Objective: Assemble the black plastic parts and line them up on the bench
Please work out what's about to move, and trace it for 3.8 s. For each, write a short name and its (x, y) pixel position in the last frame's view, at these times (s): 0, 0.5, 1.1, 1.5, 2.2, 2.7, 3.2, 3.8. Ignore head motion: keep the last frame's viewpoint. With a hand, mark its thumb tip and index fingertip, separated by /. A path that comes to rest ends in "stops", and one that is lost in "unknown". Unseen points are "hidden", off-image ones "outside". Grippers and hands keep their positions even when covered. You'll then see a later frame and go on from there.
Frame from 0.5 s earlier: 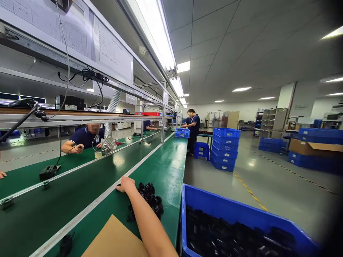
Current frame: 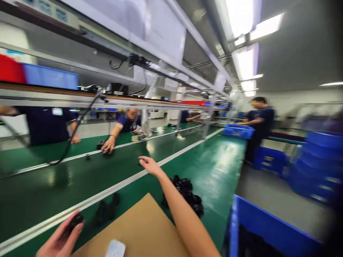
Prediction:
round black plastic wheel: (76, 222) (80, 225) (82, 225) (84, 223) (84, 227) (87, 223) (86, 218) (109, 198)
small black plastic bracket: (141, 162) (94, 206) (95, 213) (96, 213) (95, 218) (96, 215) (97, 210) (116, 193)
left hand: (82, 225)/(79, 214) (76, 227)/(76, 211) (77, 227)/(77, 212) (79, 227)/(81, 212) (79, 229)/(81, 215) (79, 229)/(79, 214) (76, 228)/(75, 210) (78, 230)/(82, 216)
right hand: (137, 162)/(138, 162) (83, 207)/(86, 201) (83, 220)/(79, 213) (87, 219)/(78, 217) (84, 224)/(80, 214) (85, 221)/(87, 218) (82, 219)/(85, 212) (108, 197)/(108, 194)

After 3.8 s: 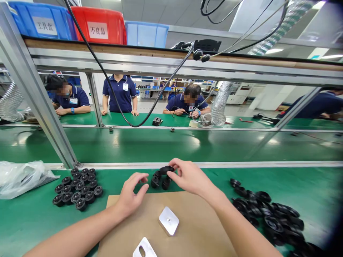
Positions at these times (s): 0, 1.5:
left hand: (146, 184)/(149, 176) (102, 169)/(99, 167)
right hand: (170, 173)/(169, 170) (210, 170)/(213, 171)

